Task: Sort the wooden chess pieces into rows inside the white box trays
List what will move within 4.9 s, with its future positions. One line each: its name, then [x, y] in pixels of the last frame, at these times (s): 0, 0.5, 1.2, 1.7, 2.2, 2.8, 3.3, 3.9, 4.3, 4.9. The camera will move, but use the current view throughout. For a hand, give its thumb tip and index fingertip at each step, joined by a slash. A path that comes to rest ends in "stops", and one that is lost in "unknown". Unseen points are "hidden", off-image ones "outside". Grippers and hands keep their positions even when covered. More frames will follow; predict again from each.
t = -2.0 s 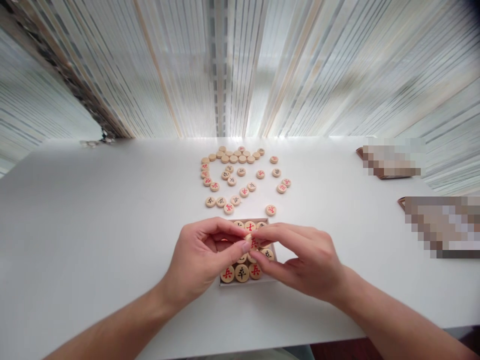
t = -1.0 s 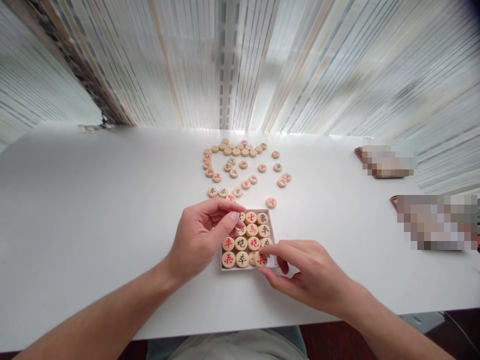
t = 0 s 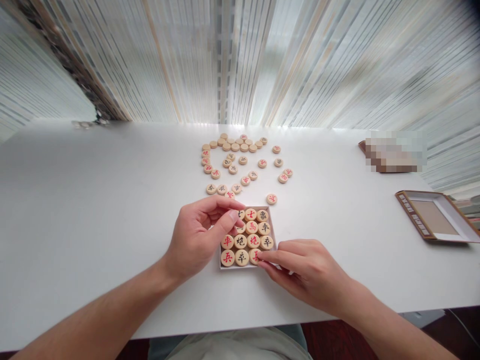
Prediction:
left hand: [238, 212]/[245, 211] [233, 207]/[238, 205] [220, 196]/[227, 198] [216, 191]/[225, 195] [218, 191]/[225, 195] [220, 194]/[227, 198] [220, 192]/[226, 197] [219, 189]/[224, 192] [213, 184]/[218, 185] [219, 190]/[224, 192]
right hand: [264, 261]/[259, 260] [278, 242]/[273, 244] [293, 170]/[291, 185] [281, 184]/[283, 198] [279, 186]/[280, 198] [277, 188]/[281, 202] [277, 188]/[280, 202] [279, 186]/[276, 190] [280, 195]/[270, 189] [272, 202]/[274, 201]

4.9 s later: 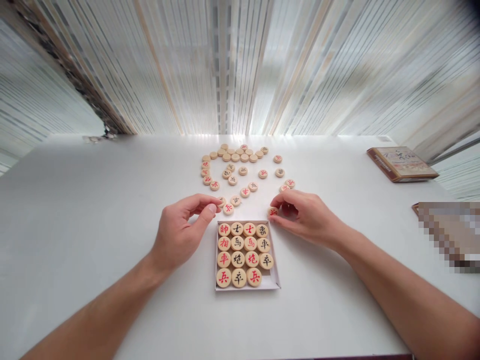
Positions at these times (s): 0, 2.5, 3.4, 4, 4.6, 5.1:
round wooden chess piece with red 兵: [273, 212] [229, 213] [223, 213] [225, 207] [232, 212] [226, 210]
left hand: [216, 205]/[221, 206] [243, 213]/[245, 216] [237, 218]/[238, 213] [233, 218]/[236, 205] [235, 230]/[246, 208] [235, 227]/[235, 209]

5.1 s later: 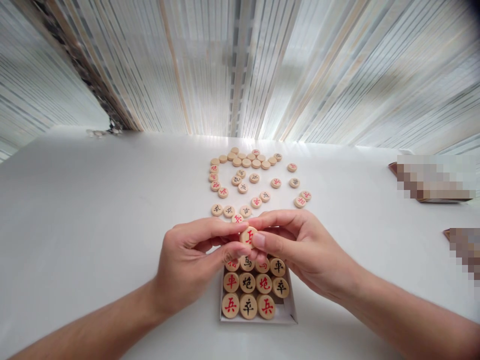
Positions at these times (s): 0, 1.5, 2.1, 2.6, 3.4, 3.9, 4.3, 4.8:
round wooden chess piece with red 兵: [250, 238] [249, 237] [249, 233] [246, 226] [246, 229] [248, 233] [251, 239] [252, 244]
left hand: [250, 249]/[253, 229] [244, 243]/[253, 235] [244, 241]/[248, 227] [252, 239]/[248, 219] [244, 235]/[248, 226] [249, 246]/[251, 219] [249, 249]/[258, 230] [251, 255]/[261, 238]
right hand: [249, 243]/[241, 231] [246, 254]/[244, 237] [249, 244]/[246, 221] [249, 241]/[241, 211] [245, 236]/[236, 226] [245, 231]/[257, 258] [239, 261]/[249, 250] [240, 261]/[257, 257]

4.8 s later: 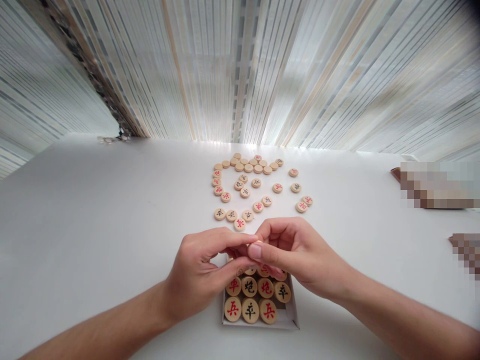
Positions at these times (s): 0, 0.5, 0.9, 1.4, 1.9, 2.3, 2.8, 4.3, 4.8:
round wooden chess piece with red 兵: [254, 247] [254, 247] [252, 245] [250, 237] [264, 261] [299, 292] [294, 310] [285, 311] [284, 311]
left hand: [253, 258]/[263, 242] [254, 257]/[261, 239] [254, 257]/[259, 237] [247, 244]/[250, 235] [247, 259]/[263, 263] [235, 242]/[253, 249] [234, 239]/[252, 246] stops
right hand: [243, 264]/[259, 260] [247, 266]/[256, 256] [252, 267]/[252, 252] [248, 259]/[241, 238] [257, 287]/[249, 260] [295, 304]/[290, 285] [299, 325]/[290, 308] [298, 322]/[286, 316] [300, 325]/[284, 316]

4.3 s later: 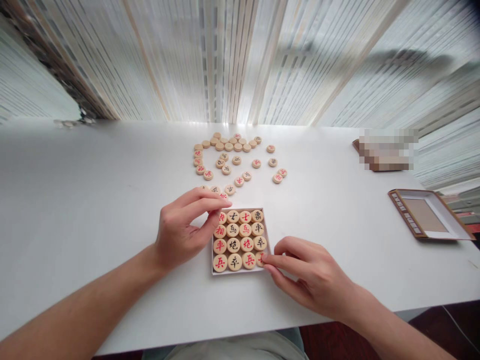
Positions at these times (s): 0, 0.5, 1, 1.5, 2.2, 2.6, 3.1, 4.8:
round wooden chess piece with black 卒: [247, 176] [247, 176] [247, 176] [247, 176] [250, 183] [248, 182] [223, 195] [233, 196]
left hand: [217, 207]/[230, 209] [217, 207]/[231, 209] [212, 203]/[226, 204] [200, 183]/[207, 182] [203, 188]/[211, 188] [207, 192]/[217, 192] [224, 201]/[223, 200] [208, 191]/[212, 203]
right hand: [272, 264]/[262, 263] [273, 266]/[262, 264] [278, 243]/[266, 245] [256, 182]/[252, 184] [250, 185]/[248, 185] [239, 184]/[239, 181] [222, 198]/[223, 191] [230, 200]/[233, 197]

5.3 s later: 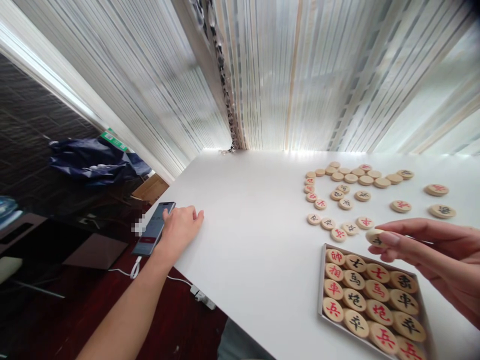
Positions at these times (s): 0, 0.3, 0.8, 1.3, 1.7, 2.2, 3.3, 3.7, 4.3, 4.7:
round wooden chess piece with black 卒: [378, 235] [381, 235] [386, 234] [411, 272] [416, 279] [420, 274] [436, 298] [439, 298] [445, 308] [441, 303]
left hand: [201, 213]/[196, 223] [198, 213]/[193, 224] [319, 224]/[315, 216] [406, 272]/[412, 275] [412, 280]/[417, 285] [410, 287]/[425, 266] [426, 313]/[472, 302] [425, 307]/[464, 291] [424, 313]/outside [413, 306]/[476, 304]

